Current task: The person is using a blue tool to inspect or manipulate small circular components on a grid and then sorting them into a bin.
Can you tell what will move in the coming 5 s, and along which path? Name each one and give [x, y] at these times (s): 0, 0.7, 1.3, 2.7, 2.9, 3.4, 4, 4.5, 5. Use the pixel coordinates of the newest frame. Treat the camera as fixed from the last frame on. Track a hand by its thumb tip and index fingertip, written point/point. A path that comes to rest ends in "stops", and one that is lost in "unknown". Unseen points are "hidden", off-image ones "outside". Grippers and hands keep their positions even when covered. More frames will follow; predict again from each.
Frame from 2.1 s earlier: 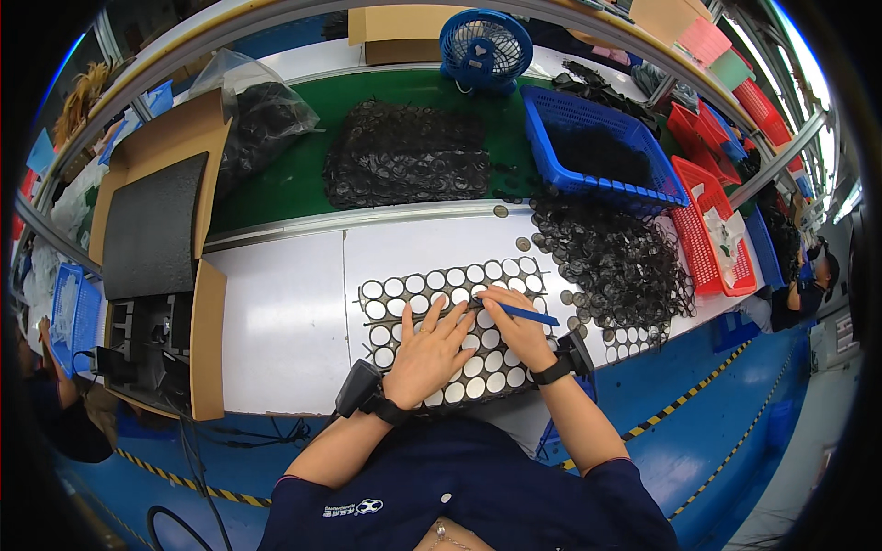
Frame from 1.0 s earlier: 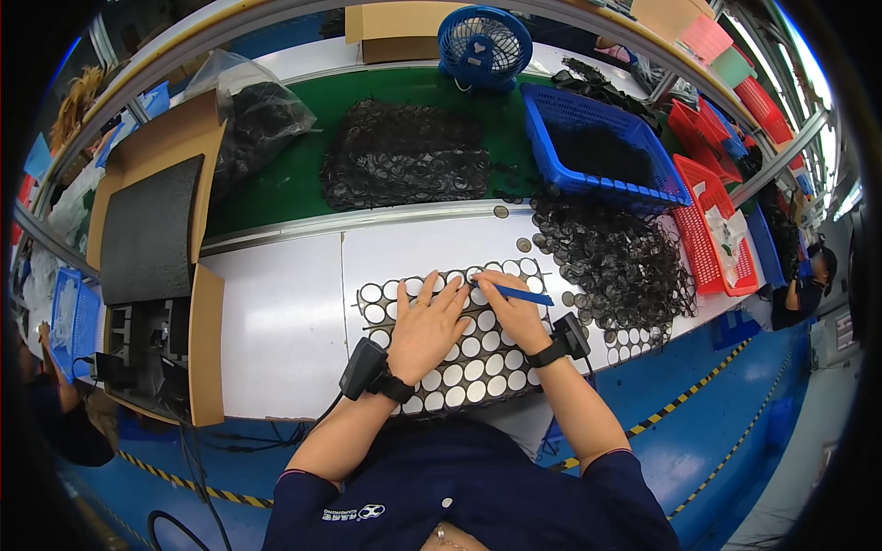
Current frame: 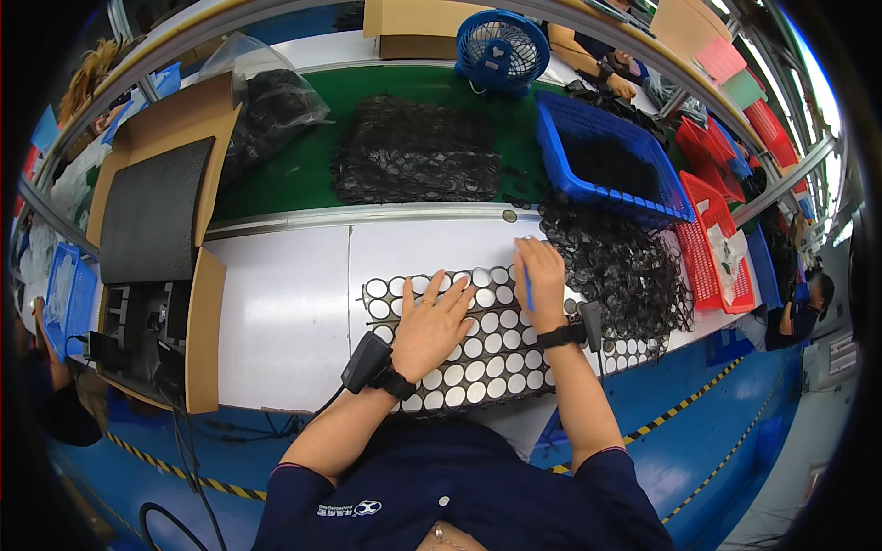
blue tweezers: [528, 282] [505, 299] [493, 312] [481, 350] [523, 311] [540, 335] [509, 353] [545, 339] [516, 372]
right hand: [513, 261]/[513, 248] [471, 290]/[465, 283] [463, 297]/[462, 283] [466, 316]/[463, 299] [501, 291]/[500, 276] [513, 316]/[509, 305] [475, 342]/[469, 329] [513, 322]/[510, 309] [483, 361]/[476, 350]

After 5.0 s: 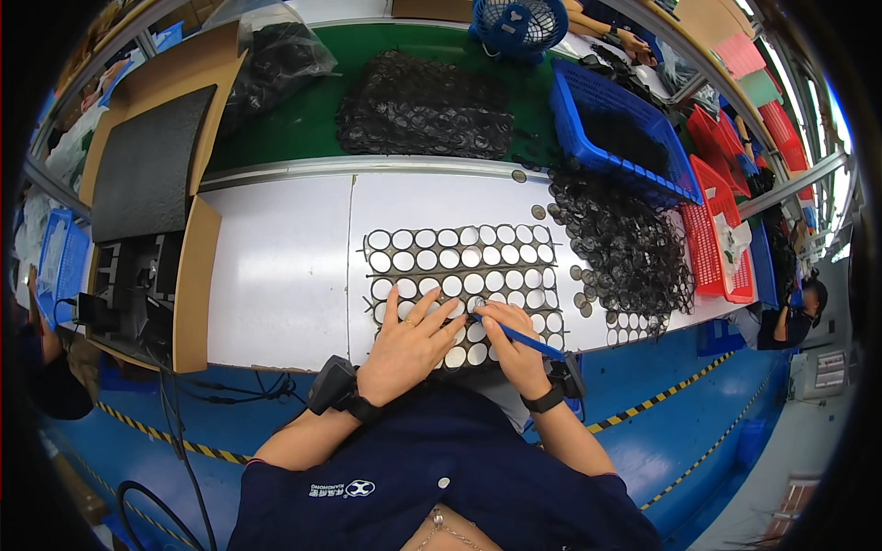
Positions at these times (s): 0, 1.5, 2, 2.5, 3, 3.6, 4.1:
blue tweezers: [518, 336] [521, 328] [518, 331] [504, 340] [500, 331] stops
left hand: [449, 342]/[459, 318] [434, 339]/[445, 317] stops
right hand: [485, 322]/[478, 311] [514, 297]/[520, 281] [509, 299]/[514, 282] [480, 311]/[480, 292] [465, 319]/[458, 307] stops

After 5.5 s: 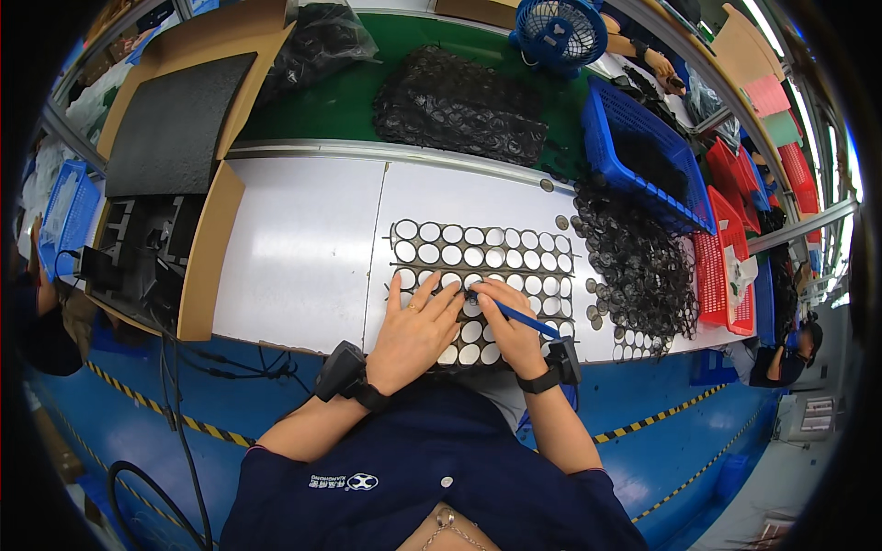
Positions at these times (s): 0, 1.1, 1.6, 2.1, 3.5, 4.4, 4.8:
blue tweezers: [515, 314] [516, 284] [492, 309] [541, 256] [565, 231] [655, 146] [661, 155]
left hand: [454, 326]/[458, 297] [459, 299]/[459, 270] [457, 300]/[459, 271] [464, 286]/[463, 258] [459, 281]/[461, 251] [436, 281]/[442, 254] [442, 281]/[447, 258]
right hand: [480, 300]/[475, 288] [481, 270]/[476, 260] [471, 276]/[469, 260] [515, 233]/[511, 224] [537, 208]/[525, 204] [635, 144]/[634, 151] [661, 142]/[653, 140]

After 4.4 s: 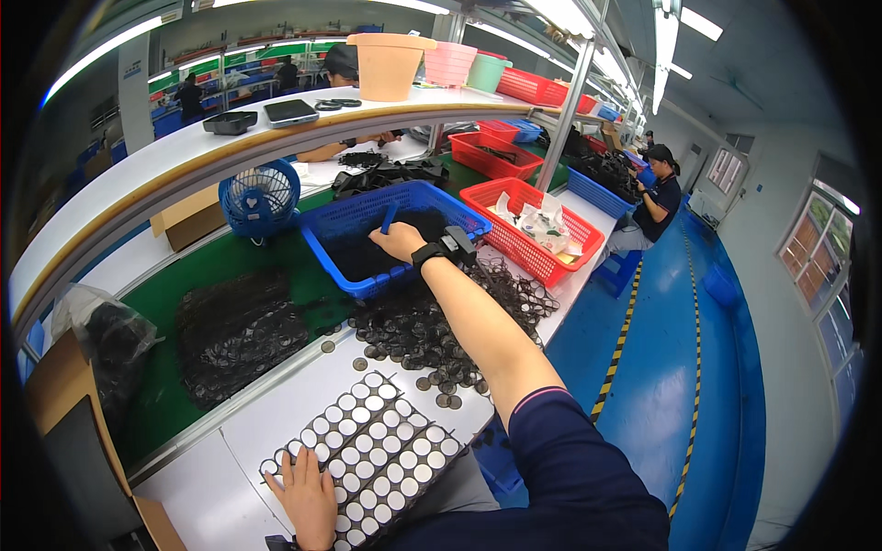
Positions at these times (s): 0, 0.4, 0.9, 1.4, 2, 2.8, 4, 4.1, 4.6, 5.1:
blue tweezers: [389, 218] [398, 220] [409, 222] [409, 239] [399, 217] [399, 234] [380, 411] [384, 451] [386, 475] [388, 478]
left hand: [325, 477]/[311, 456] [328, 474]/[314, 457] [326, 470]/[317, 455] [327, 470]/[316, 454] [325, 472]/[314, 455] [326, 467]/[316, 450] [324, 477]/[313, 460] [324, 492]/[311, 476] [350, 521]/[340, 504] [352, 520]/[343, 504]
right hand: [371, 234]/[378, 237] [383, 216]/[381, 217] [390, 221]/[389, 223] [390, 210]/[385, 221] [374, 217]/[376, 225] [378, 223]/[374, 229] [356, 419]/[344, 423] [356, 468]/[346, 465] [360, 490]/[350, 484] [364, 494]/[354, 487]

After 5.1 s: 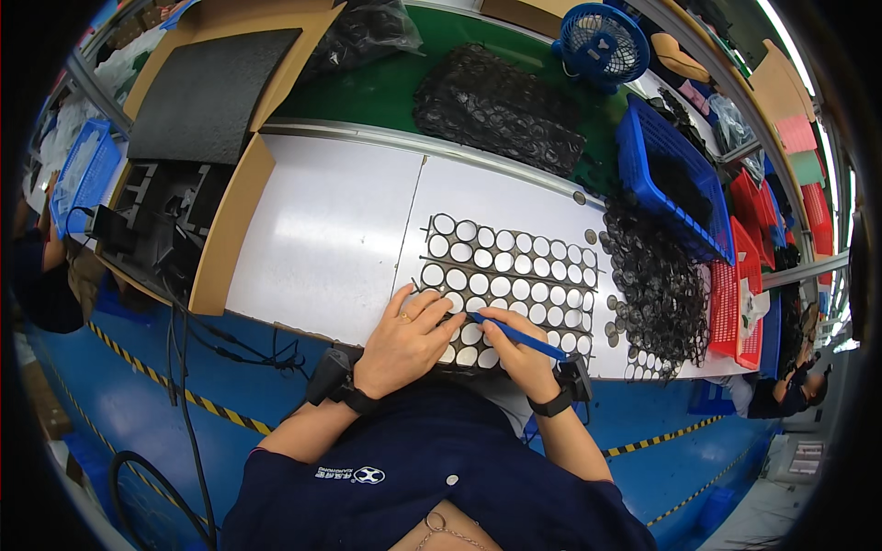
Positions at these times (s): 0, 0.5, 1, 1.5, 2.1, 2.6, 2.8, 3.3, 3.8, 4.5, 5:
blue tweezers: [518, 336] [499, 346] [549, 308] [544, 314] [697, 185] [701, 188] [696, 188] [696, 220] [527, 312] [517, 309] [480, 343]
left hand: [447, 335]/[459, 316] [440, 336]/[453, 318] [441, 332]/[453, 318] [442, 331]/[454, 319] [438, 329]/[451, 318] [438, 328]/[452, 317] [438, 328]/[450, 317] [441, 330]/[453, 317] [451, 321]/[463, 295] [454, 320]/[463, 292] [449, 325]/[458, 300]
right hand: [486, 327]/[482, 313] [472, 332]/[469, 314] [531, 285]/[535, 266] [521, 291]/[519, 271] [680, 172]/[676, 174] [682, 171]/[679, 175] [678, 174]/[679, 177] [668, 187]/[668, 180] [490, 300]/[487, 287] [485, 298]/[480, 287] [468, 308]/[470, 289]

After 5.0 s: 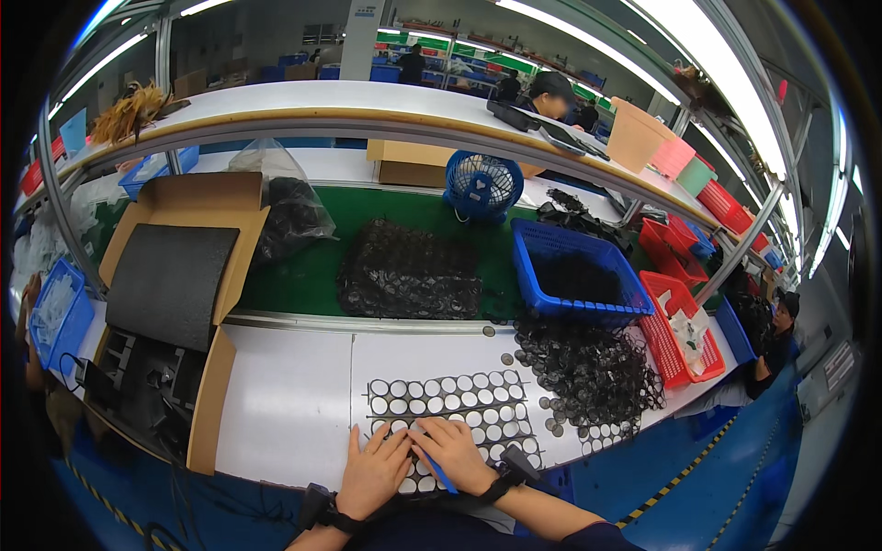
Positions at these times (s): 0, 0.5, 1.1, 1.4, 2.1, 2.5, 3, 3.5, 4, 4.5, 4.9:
blue tweezers: [437, 468] [448, 429] [448, 438] [454, 433] [468, 405] [461, 412] [443, 431] [475, 389] [456, 395] [454, 399] [480, 374]
left hand: [408, 462]/[408, 440] [407, 431]/[409, 411] [400, 409]/[395, 387] [405, 425]/[409, 402] [404, 430]/[409, 409] [403, 431]/[407, 412] [403, 430]/[407, 413] [404, 414]/[404, 396] stops
right hand: [419, 445]/[414, 429] [431, 417]/[426, 404] [426, 425]/[422, 410] [430, 422]/[424, 407] [438, 401]/[429, 395] [429, 410]/[422, 404] [421, 420]/[416, 407] [447, 380]/[441, 370] [426, 392]/[420, 387] [422, 396]/[418, 390] [457, 362]/[458, 348]

